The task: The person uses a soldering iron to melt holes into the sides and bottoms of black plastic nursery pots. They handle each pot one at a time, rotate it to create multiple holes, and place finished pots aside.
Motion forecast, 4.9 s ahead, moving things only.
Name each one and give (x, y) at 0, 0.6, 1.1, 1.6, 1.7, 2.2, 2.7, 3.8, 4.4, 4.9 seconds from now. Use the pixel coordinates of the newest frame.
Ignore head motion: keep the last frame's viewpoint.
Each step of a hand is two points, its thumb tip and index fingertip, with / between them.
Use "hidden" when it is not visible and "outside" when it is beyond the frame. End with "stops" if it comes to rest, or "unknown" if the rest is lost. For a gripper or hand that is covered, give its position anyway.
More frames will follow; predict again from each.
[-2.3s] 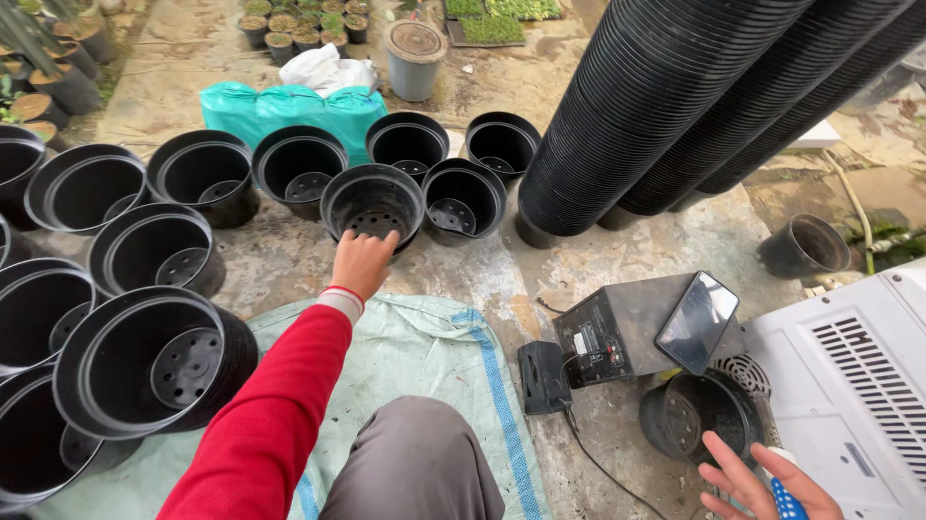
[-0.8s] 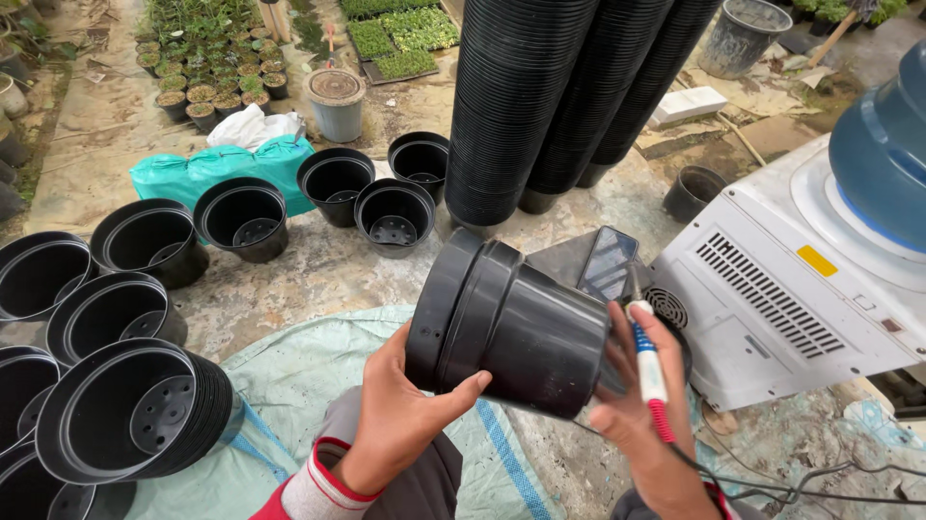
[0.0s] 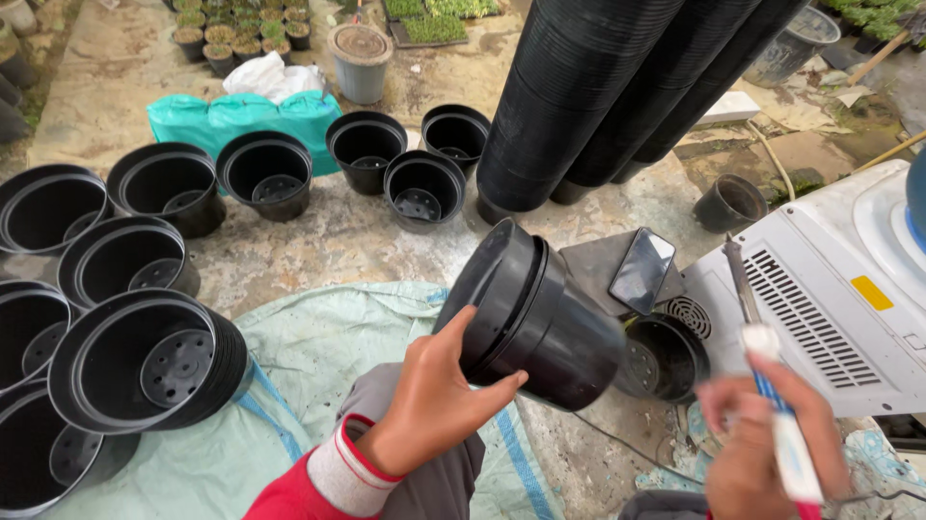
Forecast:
soldering iron: (767, 368) (700, 450) (663, 341) (785, 288) (767, 263) (663, 268) (668, 273) (668, 416) (642, 408) (636, 405)
dusty grey-black plastic pot: (506, 306) (520, 341) (575, 399) (626, 296) (614, 269) (558, 297) (561, 291) (502, 272) stops
glossy black plastic pot: (550, 329) (547, 388) (573, 476) (600, 378) (586, 347) (541, 365) (535, 364) (508, 333) stops
left hand: (514, 375)/(478, 312) (529, 404)/(522, 348) (518, 452)/(555, 400) (573, 295)/(559, 217) (571, 279)/(564, 193) (547, 270)/(525, 238) (558, 305)/(541, 243) (502, 328)/(458, 293) stops
right hand: (738, 396)/(761, 354) (728, 479)/(727, 453) (626, 478)/(655, 366) (717, 357)/(792, 287) (696, 329)/(755, 272) (626, 327)/(656, 280) (611, 337)/(650, 291) (702, 435)/(706, 408) (666, 430)/(671, 403) (658, 424)/(662, 398)

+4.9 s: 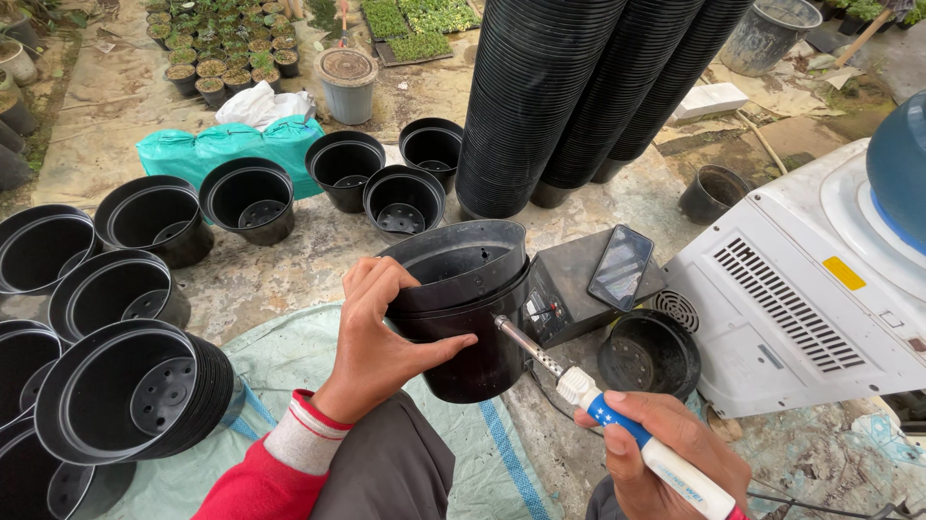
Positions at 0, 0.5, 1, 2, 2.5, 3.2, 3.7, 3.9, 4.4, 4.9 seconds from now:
soldering iron: (593, 402) (583, 404) (581, 398) (673, 289) (681, 296) (718, 332) (665, 352) (644, 366) (724, 345) (716, 364)
dusty grey-black plastic pot: (459, 277) (456, 280) (452, 281) (538, 342) (576, 347) (604, 329) (580, 328) (589, 333) (597, 358) (599, 356)
glossy black plastic pot: (469, 341) (464, 344) (459, 346) (537, 428) (561, 432) (555, 385) (588, 402) (586, 409) (581, 436) (518, 386)
left hand: (467, 337)/(416, 309) (464, 342)/(416, 313) (465, 345)/(419, 318) (502, 419)/(463, 356) (501, 398)/(508, 285) (666, 460)/(697, 412) (619, 446)/(612, 367) (602, 438)/(580, 370) (598, 471)/(554, 386) (654, 446)/(670, 454)
right hand: (613, 419)/(619, 392) (596, 417)/(602, 397) (590, 409)/(597, 385) (714, 298)/(687, 280) (724, 321)/(693, 312) (768, 363)/(730, 353) (683, 413)/(668, 372) (658, 427)/(646, 381) (728, 407)/(722, 369) (819, 400)/(745, 395)

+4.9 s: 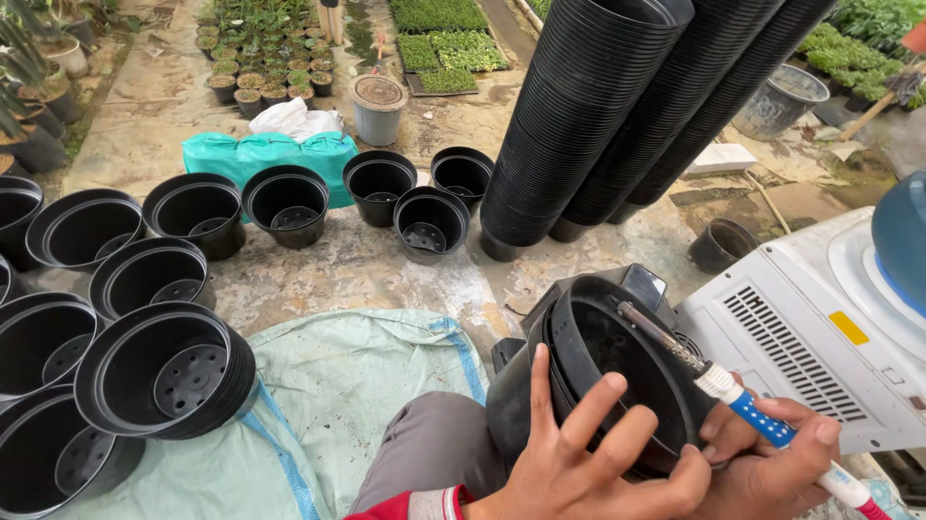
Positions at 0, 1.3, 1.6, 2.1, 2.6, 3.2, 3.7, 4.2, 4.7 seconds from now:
soldering iron: (731, 394) (689, 361) (831, 452) (643, 477) (621, 458) (616, 459) (613, 458) (611, 454) (601, 450)
dusty grey-black plastic pot: (622, 376) (607, 347) (533, 295) (483, 275) (480, 275) stops
glossy black plastic pot: (543, 397) (599, 382) (561, 355) (517, 333) (512, 336) (513, 335) (512, 337) stops
left hand: (673, 461)/(689, 467) (609, 450)/(561, 398) (548, 374)/(477, 336) (506, 347)/(430, 322) (508, 351)/(431, 327) (509, 353)/(430, 325) (509, 356)/(431, 327) (505, 364)/(454, 347) (502, 366)/(441, 352)
right hand: (827, 433)/(756, 426) (758, 399)/(710, 381) outside/(880, 485) (656, 517)/(669, 472) (642, 478)/(655, 448) (638, 482)/(652, 452) (635, 480)/(651, 451) (630, 471)/(644, 450) (612, 467)/(627, 444)

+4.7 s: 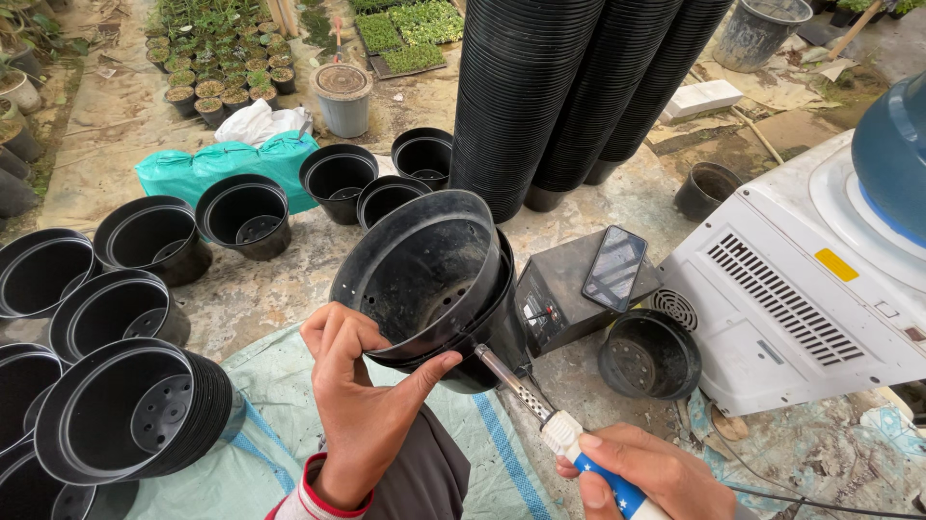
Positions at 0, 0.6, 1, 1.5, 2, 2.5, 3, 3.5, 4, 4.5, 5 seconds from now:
soldering iron: (570, 441) (562, 439) (745, 319) (684, 290) (754, 322) (734, 346) (698, 369) (707, 372) (730, 337) (732, 333) (774, 390)
dusty grey-black plastic pot: (418, 277) (421, 279) (506, 323) (534, 355) (568, 338) (557, 335) (547, 341) (551, 334) (561, 327) (564, 325) (441, 310)
glossy black plastic pot: (463, 339) (468, 342) (529, 406) (535, 455) (527, 403) (503, 402) (490, 403) (489, 394) (493, 384) (491, 382) (462, 408)
left hand: (458, 365)/(388, 361) (460, 362)/(390, 359) (480, 389)/(427, 351) (478, 406)/(455, 336) (629, 495)/(632, 441) (622, 443)/(647, 392) (615, 446)/(597, 397) (627, 439)/(603, 414) (621, 424)/(608, 416) (619, 425)/(603, 411) (485, 400)/(376, 333)
right hand: (582, 457)/(595, 432) (574, 448)/(588, 433) (735, 339)/(723, 314) (683, 334)/(670, 319) (735, 371)/(720, 358) (716, 410)/(707, 394) (662, 464)/(679, 411) (671, 461)/(687, 410) (701, 409)/(703, 380) (680, 378)/(644, 351) (768, 441)/(787, 417)

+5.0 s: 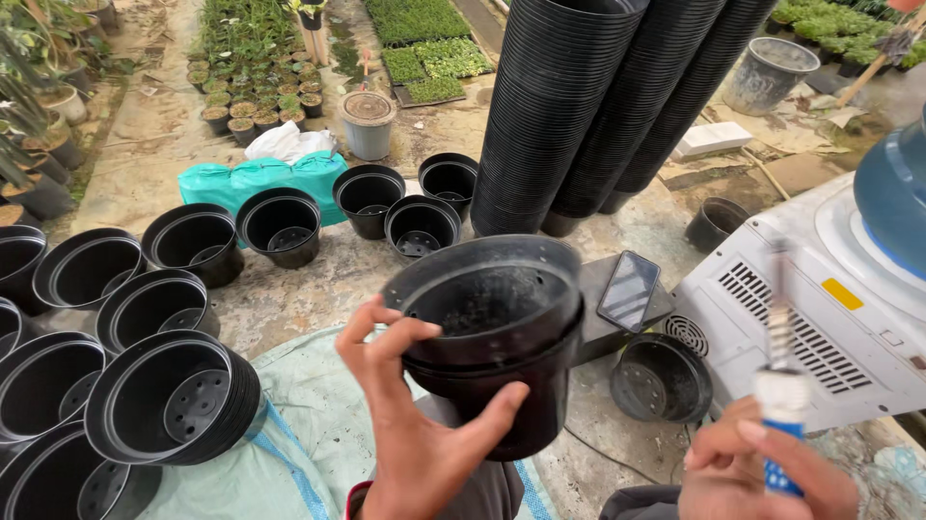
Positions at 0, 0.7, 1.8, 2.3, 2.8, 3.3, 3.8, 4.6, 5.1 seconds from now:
soldering iron: (781, 397) (637, 468) (622, 462) (626, 461) (613, 463) (600, 462) (597, 458) (606, 446) (594, 440)
dusty grey-black plastic pot: (483, 306) (442, 289) (450, 291) (443, 289) (439, 290) (438, 289) (440, 289) (433, 284) (439, 294)
glossy black plastic pot: (499, 393) (465, 365) (472, 372) (462, 370) (458, 371) (456, 372) (458, 370) (478, 348) (481, 355)
left hand: (518, 389)/(427, 322) (484, 359)/(397, 324) (489, 370)/(408, 328) (482, 374)/(415, 333) (477, 372)/(408, 332) (478, 370)/(409, 332) (479, 371)/(411, 332) (443, 361)/(424, 367) (444, 361)/(425, 367)
right hand: (776, 444)/(794, 424) (649, 497)/(661, 465) (639, 478)/(645, 448) (643, 481)/(663, 451) (630, 481)/(656, 454) (603, 476)/(638, 453) (606, 467)/(633, 451) (614, 458)/(635, 436) (586, 452)/(620, 426)

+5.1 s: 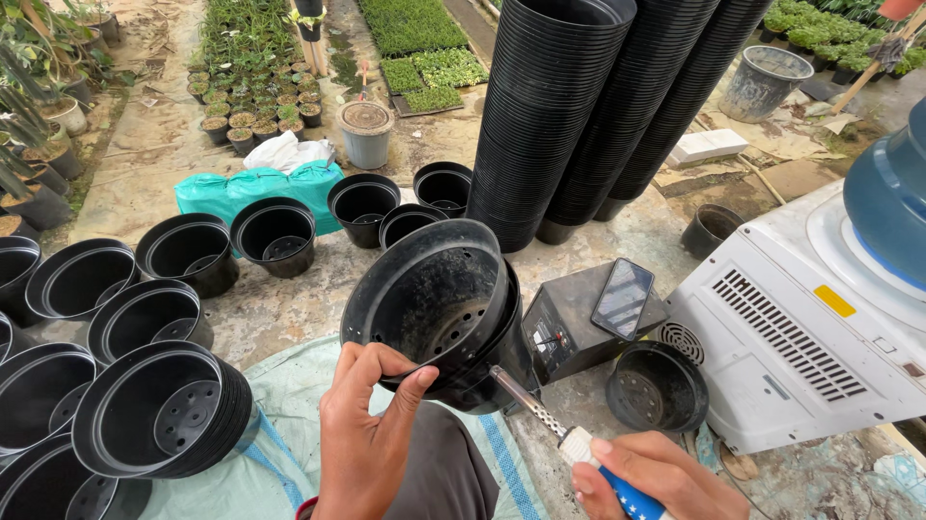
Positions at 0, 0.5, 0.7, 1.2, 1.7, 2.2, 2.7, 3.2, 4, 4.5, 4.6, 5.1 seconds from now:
soldering iron: (582, 451) (663, 453) (651, 435) (674, 426) (687, 410) (694, 400) (694, 436) (693, 473) (658, 365) (702, 357) (747, 377) (644, 436)
dusty grey-black plastic pot: (427, 303) (429, 304) (445, 313) (336, 290) outside (266, 340) (410, 201) (413, 232) (507, 284) (518, 295) (500, 299) (491, 308)
glossy black plastic pot: (475, 364) (470, 355) (486, 359) (390, 314) (35, 375) (155, 406) stops
glossy black plastic pot: (412, 225) (412, 225) (412, 225) (412, 225) (412, 225) (412, 225) (412, 225) (412, 225) (566, 333) (570, 335) (543, 335) (525, 350)
left hand: (431, 371)/(412, 377) (406, 350)/(397, 368) (396, 348)/(392, 368) (292, 346)/(286, 360) (73, 402)/(61, 423) (278, 367)/(266, 369) (427, 242)/(419, 243) (426, 270)/(428, 251) (498, 364)/(478, 317) (508, 371)/(493, 323) (495, 369)/(476, 324) (488, 373)/(474, 330)
right hand: (574, 463)/(607, 435) (686, 458)/(687, 434) (678, 445)/(691, 427) (696, 425)/(693, 414) unknown

